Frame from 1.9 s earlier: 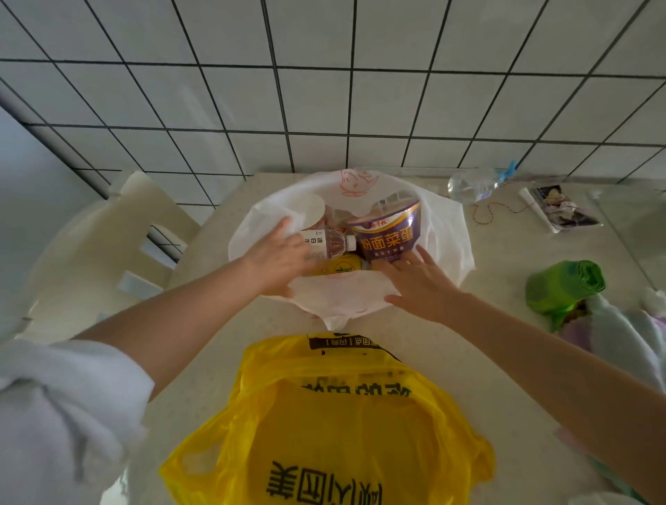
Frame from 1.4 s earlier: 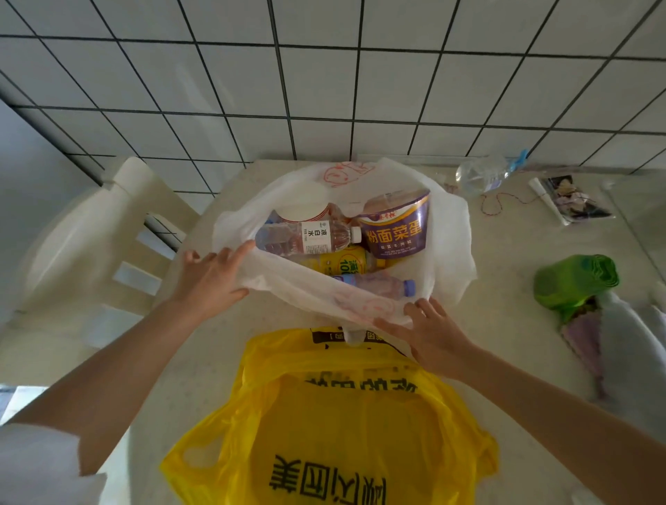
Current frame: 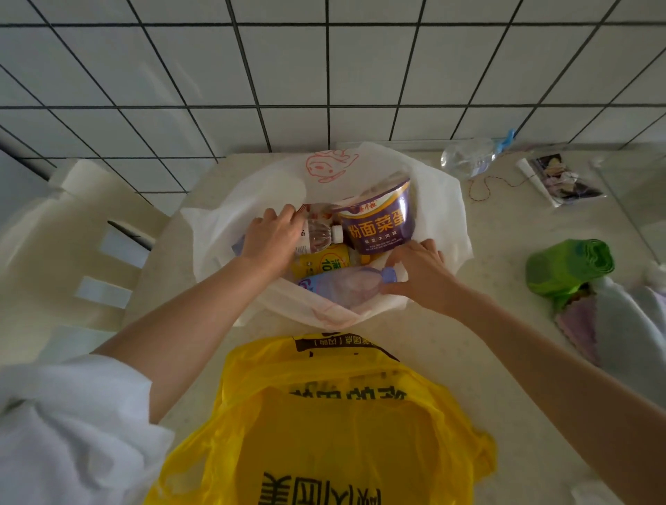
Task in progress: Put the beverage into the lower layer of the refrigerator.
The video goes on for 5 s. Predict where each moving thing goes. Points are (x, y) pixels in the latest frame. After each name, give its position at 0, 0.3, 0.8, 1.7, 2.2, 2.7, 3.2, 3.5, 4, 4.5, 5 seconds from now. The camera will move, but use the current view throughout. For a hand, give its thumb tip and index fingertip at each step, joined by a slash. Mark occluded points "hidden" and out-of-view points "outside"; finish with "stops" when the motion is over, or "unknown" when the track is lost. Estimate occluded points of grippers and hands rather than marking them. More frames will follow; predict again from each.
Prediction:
clear water bottle with white cap: (308, 235) (305, 236) (251, 234) outside hidden hidden hidden hidden hidden outside outside
Ganten water bottle with blue cap: (347, 284) (315, 273) (324, 275) outside outside hidden hidden hidden outside outside outside
left hand: (289, 251)/(295, 220) (302, 252)/(291, 219) (286, 255)/(241, 213) outside outside unknown
right hand: (378, 286)/(386, 263) (323, 270)/(343, 254) (313, 285)/(347, 256) outside outside unknown

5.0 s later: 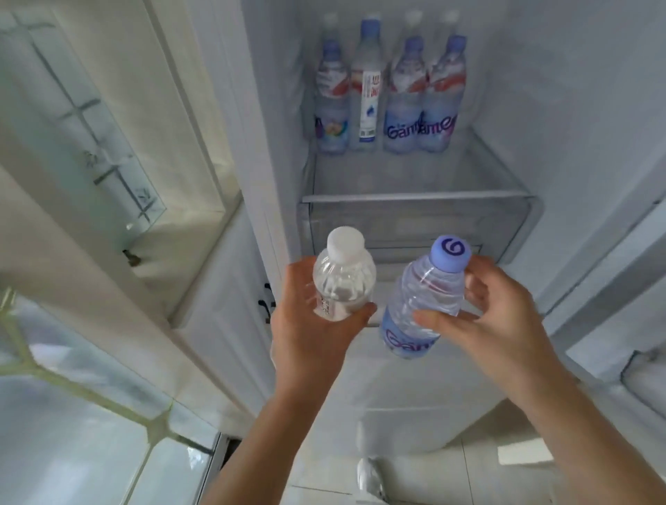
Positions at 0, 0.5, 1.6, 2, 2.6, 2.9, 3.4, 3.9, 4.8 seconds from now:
clear water bottle with white cap: (342, 281) (353, 114) (339, 127) (331, 117) (333, 116) (333, 116) (333, 116) hidden hidden
Ganten water bottle with blue cap: (423, 300) (419, 135) (390, 135) (373, 121) (373, 122) (373, 122) (373, 122) hidden hidden
left hand: (378, 311)/(334, 268) (387, 128)/(346, 92) (355, 172)/(327, 124) (347, 162)/(317, 119) (359, 172)/(332, 138) (381, 233)/(374, 211) outside/(473, 502) outside outside
right hand: (415, 320)/(430, 268) (411, 132)/(428, 92) (376, 176)/(402, 134) (366, 160)/(385, 124) (373, 176)/(397, 146) (421, 250)/(443, 221) outside outside unknown

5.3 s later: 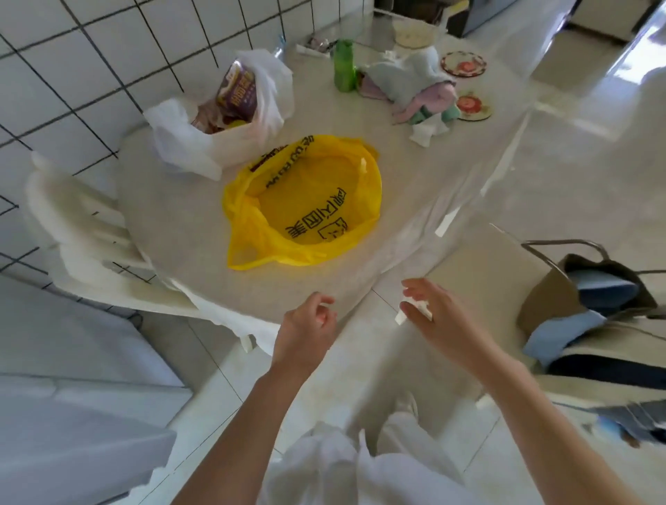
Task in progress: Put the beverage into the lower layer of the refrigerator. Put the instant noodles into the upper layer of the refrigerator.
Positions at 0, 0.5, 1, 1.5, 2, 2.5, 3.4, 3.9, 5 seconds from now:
red and white instant noodle cup: (208, 117) (208, 117) (208, 117) (208, 117) (208, 117) (201, 120) (221, 83) (254, 132) (239, 112)
purple instant noodle bowl: (237, 92) (237, 92) (237, 92) (237, 92) (237, 92) (236, 91) (252, 77) (253, 92) (264, 87)
left hand: (332, 310)/(335, 304) (320, 189)/(319, 185) (265, 147)/(263, 140) (222, 113)/(219, 110) (203, 139)/(201, 118) (192, 125)/(205, 107) (238, 96)/(202, 77) (255, 117)/(229, 137) (246, 107)/(211, 117)
right hand: (402, 305)/(401, 287) (367, 167)/(362, 157) (312, 116)/(302, 109) (265, 88)/(253, 75) (263, 98)/(230, 79) (258, 97)/(222, 77) (271, 88)/(238, 55) (279, 103)/(242, 79) (270, 67)/(277, 75)

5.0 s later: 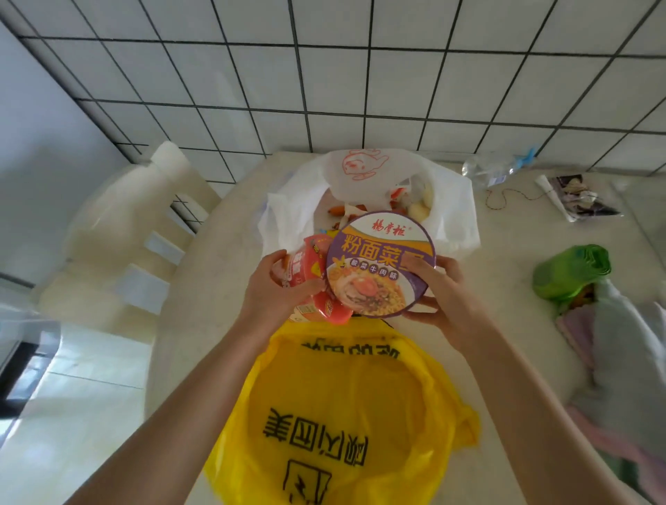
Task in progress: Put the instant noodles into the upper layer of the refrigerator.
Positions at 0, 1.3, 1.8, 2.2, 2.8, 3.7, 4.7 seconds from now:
red and white instant noodle cup: (312, 279) outside outside outside outside outside hidden
purple instant noodle bowl: (380, 264) outside outside outside outside outside hidden
left hand: (322, 283)/(287, 251) outside outside outside outside outside unknown
right hand: (402, 259)/(417, 257) outside outside outside outside outside unknown

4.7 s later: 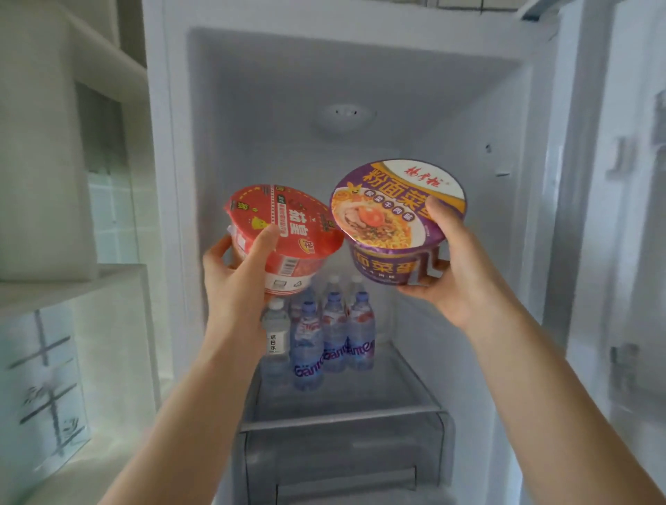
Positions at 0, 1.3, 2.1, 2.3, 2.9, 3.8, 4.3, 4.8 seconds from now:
red and white instant noodle cup: (283, 237) (296, 203) (302, 204) (300, 205) (301, 206) (279, 211) hidden hidden
purple instant noodle bowl: (398, 219) (371, 197) (352, 200) (347, 200) (343, 201) (326, 208) hidden hidden
left hand: (274, 226)/(240, 230) (287, 158)/(245, 178) (296, 208)/(291, 187) (291, 208)/(290, 190) (293, 213)/(291, 189) (350, 257)/(354, 240) (440, 485)/(452, 464) unknown
right hand: (423, 203)/(412, 216) (399, 169)/(381, 203) (365, 185)/(360, 169) (359, 185)/(354, 181) (350, 198)/(352, 174) (377, 258)/(384, 238) outside/(502, 499) unknown

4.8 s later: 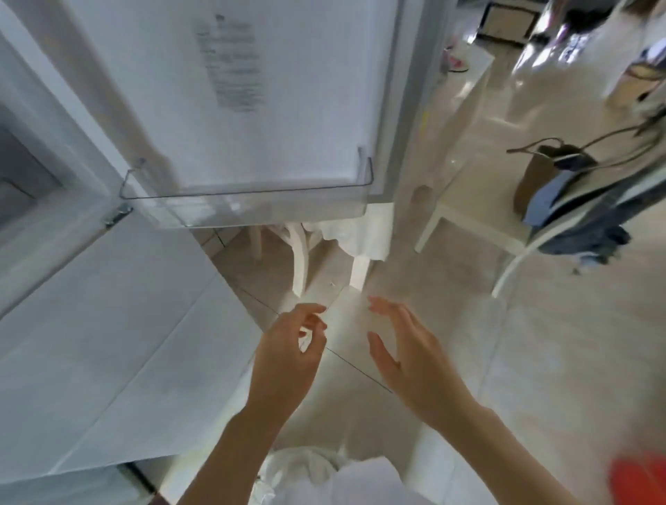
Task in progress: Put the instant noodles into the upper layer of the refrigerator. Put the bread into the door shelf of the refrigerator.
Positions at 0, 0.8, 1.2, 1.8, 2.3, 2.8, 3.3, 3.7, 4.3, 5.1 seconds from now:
white plastic bag: hidden (295, 76) (295, 76) (295, 76) (295, 76) (295, 76) (295, 76) (295, 76) (295, 94) (296, 93)
left hand: (320, 325)/(329, 313) (465, 260)/(472, 254) (469, 191)/(474, 187) (469, 141)/(467, 140) (400, 103)/(398, 100) (342, 77)/(340, 77) (312, 64)/(305, 61) (295, 59)/(293, 58) (304, 55)/(300, 50) (302, 54)/(301, 58)
right hand: (370, 333)/(368, 306) (531, 278)/(529, 263) (524, 194)/(523, 183) (511, 130)/(501, 126) (440, 87)/(433, 87) (383, 65)/(375, 66) (344, 56)/(336, 58) (314, 41)/(307, 39) (312, 50)/(301, 39) (315, 52)/(305, 44)

